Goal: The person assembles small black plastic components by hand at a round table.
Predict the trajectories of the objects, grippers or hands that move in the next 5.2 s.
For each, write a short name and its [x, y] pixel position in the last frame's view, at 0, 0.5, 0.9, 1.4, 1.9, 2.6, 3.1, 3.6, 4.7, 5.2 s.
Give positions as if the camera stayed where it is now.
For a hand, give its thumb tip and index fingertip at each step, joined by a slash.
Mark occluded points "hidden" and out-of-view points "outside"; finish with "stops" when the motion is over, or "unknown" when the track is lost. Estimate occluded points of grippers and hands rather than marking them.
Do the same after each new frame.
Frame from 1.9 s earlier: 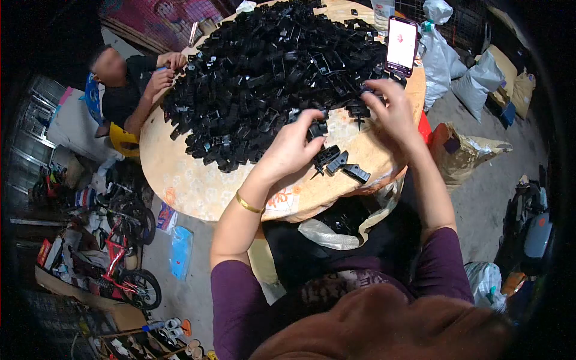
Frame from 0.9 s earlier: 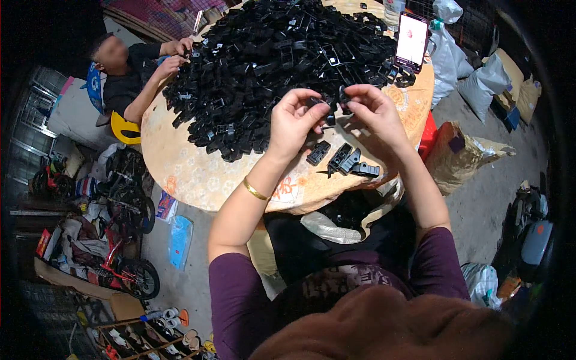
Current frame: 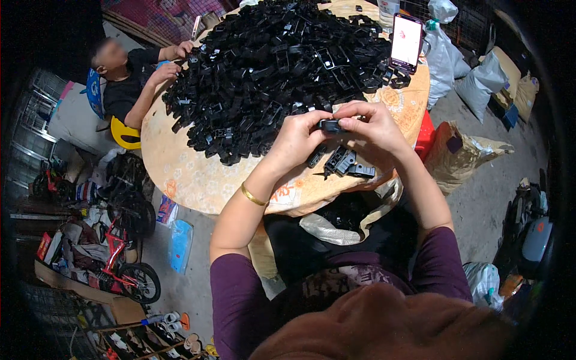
black plastic buckle: [330, 126] [330, 129] [326, 117] [348, 146] stops
black plastic buckle: hidden hidden hidden hidden [299, 136] [316, 111] [318, 113] [317, 116] [330, 154] [330, 154]
small black plastic insert: hidden hidden hidden [358, 110] [360, 115] [336, 108] hidden hidden hidden hidden
black plastic buckle: hidden hidden hidden hidden hidden hidden hidden hidden [293, 143] [291, 108]
left hand: [330, 132]/[333, 118] [332, 136]/[334, 118] [331, 127]/[330, 104] [327, 130]/[329, 113] [291, 155]/[292, 131] [312, 118]/[321, 107] [304, 117]/[315, 104] [319, 118]/[314, 108] [292, 151]/[292, 135] [299, 107]/[301, 95]
right hand: [341, 122]/[336, 117] [339, 126]/[339, 119] [336, 119]/[334, 111] [362, 115]/[363, 109] [362, 118]/[364, 109] [328, 115]/[321, 100] [332, 118]/[328, 103] [329, 123]/[326, 109] [309, 112]/[299, 98] [308, 117]/[301, 98]

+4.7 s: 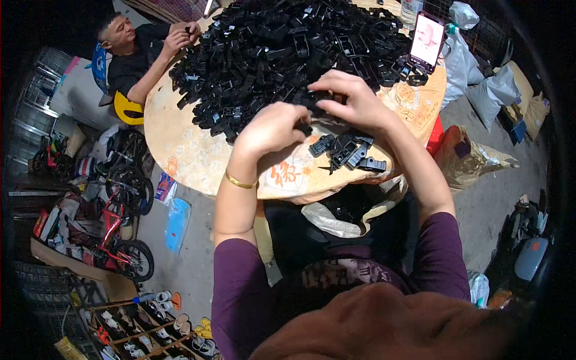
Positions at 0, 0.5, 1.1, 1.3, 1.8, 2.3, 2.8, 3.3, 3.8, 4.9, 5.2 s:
black plastic buckle: [303, 128] [306, 91] [322, 89] [320, 88] [321, 89] [327, 89] [327, 147] [312, 173] stops
black plastic buckle: hidden hidden hidden hidden hidden hidden hidden [324, 99] [316, 81] [318, 96] [319, 95]
left hand: [302, 136]/[303, 119] [315, 91]/[317, 80] [308, 80]/[318, 73] [308, 80]/[318, 75] [313, 89]/[315, 74] [331, 101]/[330, 81] [335, 146]/[340, 133] [328, 107]/[325, 92] [321, 92]/[317, 79] [332, 108]/[323, 82] [330, 106]/[327, 83]
right hand: [324, 98]/[315, 82] [323, 103]/[318, 82] [326, 91]/[325, 79] [325, 89]/[325, 78] [328, 91]/[325, 78] [330, 88]/[327, 75] [346, 80]/[353, 77] [343, 82]/[340, 68] [334, 90]/[324, 80] [331, 101]/[331, 94] [330, 98]/[330, 89]

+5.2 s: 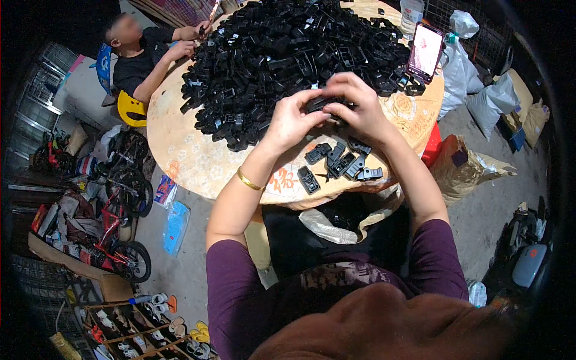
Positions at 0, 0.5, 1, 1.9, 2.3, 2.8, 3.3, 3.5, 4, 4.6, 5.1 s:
black plastic buckle: [317, 104] [332, 146] [336, 134] [336, 134] [336, 134] [336, 134] [336, 134] hidden hidden hidden hidden
black plastic buckle: hidden hidden [329, 107] [321, 98] [321, 98] [319, 99] [320, 101] [327, 128] [330, 142] stops
black plastic buckle: hidden hidden hidden hidden hidden hidden hidden hidden [326, 114] [307, 81] [309, 88]
left hand: [327, 115]/[325, 93] [336, 154]/[343, 143] [327, 114]/[322, 88] [307, 89]/[316, 85] [311, 85]/[322, 92] [314, 88]/[322, 96] [325, 103]/[325, 94] [332, 130]/[336, 121] [313, 121]/[323, 107] [303, 88]/[301, 73] [296, 77]/[303, 72]
right hand: [328, 107]/[328, 99] [347, 82]/[350, 82] [343, 118]/[335, 100] [337, 100]/[330, 87] [332, 102]/[326, 91] [332, 102]/[326, 89] [334, 104]/[327, 91] [350, 106]/[347, 93] [358, 96]/[349, 78] [322, 73]/[320, 74] [319, 87]/[312, 77]

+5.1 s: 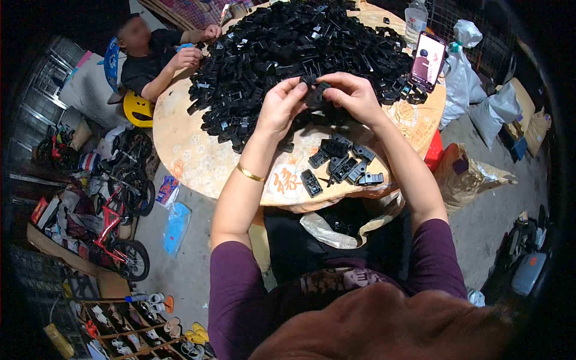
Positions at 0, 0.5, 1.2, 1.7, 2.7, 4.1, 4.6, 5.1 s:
black plastic buckle: [314, 94] [321, 93] [332, 144] [336, 148] [336, 148] hidden hidden hidden
black plastic buckle: hidden hidden hidden [319, 118] [311, 84] [325, 151] stops
left hand: [302, 83]/[309, 79] [319, 95]/[320, 88] [330, 134]/[335, 132] [326, 126]/[321, 114] [310, 89]/[308, 76] [322, 118]/[319, 106] [314, 94]/[309, 81] [313, 96]/[311, 89]
right hand: [323, 94]/[317, 83] [322, 94]/[320, 79] [329, 109]/[337, 98] [332, 84]/[331, 76] [321, 91]/[323, 80] [336, 81]/[330, 67] [326, 90]/[323, 71] [323, 96]/[320, 77]

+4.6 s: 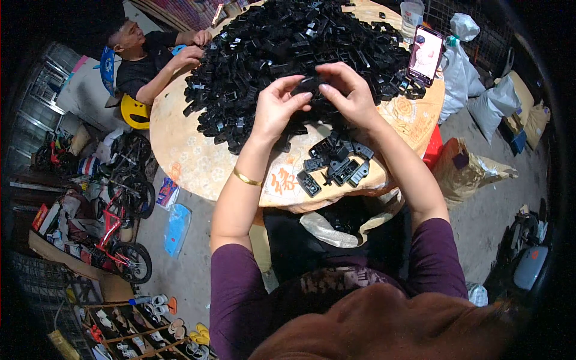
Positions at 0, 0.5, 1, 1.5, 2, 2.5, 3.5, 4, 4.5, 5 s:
black plastic buckle: [308, 86] [307, 86] [307, 89] [311, 93] [334, 144] [334, 144] [334, 144] [334, 144] hidden hidden
black plastic buckle: hidden hidden hidden hidden hidden [313, 94] [312, 99] [321, 102] [333, 146] [333, 146]
left hand: [309, 91]/[304, 78] [309, 93]/[307, 86] [311, 96]/[305, 81] [313, 99]/[314, 85] [312, 116]/[319, 102] [298, 86]/[305, 85] [321, 104]/[318, 99] [321, 112]/[321, 100] [329, 124]/[332, 101] [327, 116]/[325, 102]
right hand: [322, 87]/[317, 68] [319, 93]/[315, 74] [322, 97]/[318, 81] [324, 97]/[316, 88] [331, 86]/[321, 66] [321, 95]/[314, 79] [323, 100]/[318, 90] [333, 91]/[327, 85] [337, 100]/[334, 83] [338, 78]/[333, 68]

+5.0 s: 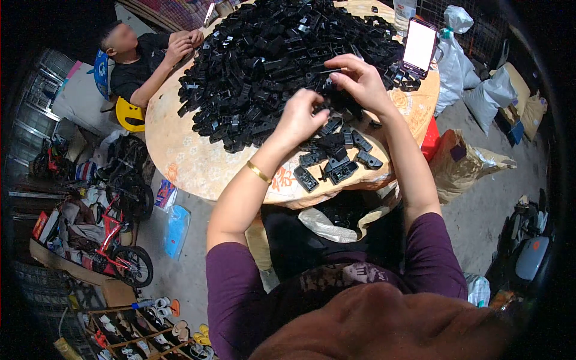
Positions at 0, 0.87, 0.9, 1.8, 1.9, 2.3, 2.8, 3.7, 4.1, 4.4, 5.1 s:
black plastic buckle: [320, 106] [310, 81] [310, 83] [333, 131] [331, 131] [331, 129] [331, 129] hidden hidden hidden hidden
black plastic buckle: hidden hidden hidden hidden hidden hidden [306, 92] [305, 85] [309, 81] [304, 86] [341, 144]
left hand: [323, 112]/[320, 98] [311, 92]/[309, 76] [311, 92]/[309, 75] [341, 140]/[350, 108] [342, 137]/[351, 115] [322, 119]/[328, 103] [315, 96]/[314, 84] [310, 93]/[304, 75] [307, 88]/[304, 77] [307, 89]/[301, 74] [338, 127]/[344, 114]
right hand: [333, 73]/[327, 64] [322, 77]/[320, 78] [322, 77]/[321, 77] [356, 102]/[362, 92] [356, 111]/[357, 94] [342, 100]/[343, 96] [354, 89]/[352, 73] [319, 92]/[314, 74] [322, 87]/[317, 69] [317, 93]/[312, 76] [341, 86]/[334, 75]

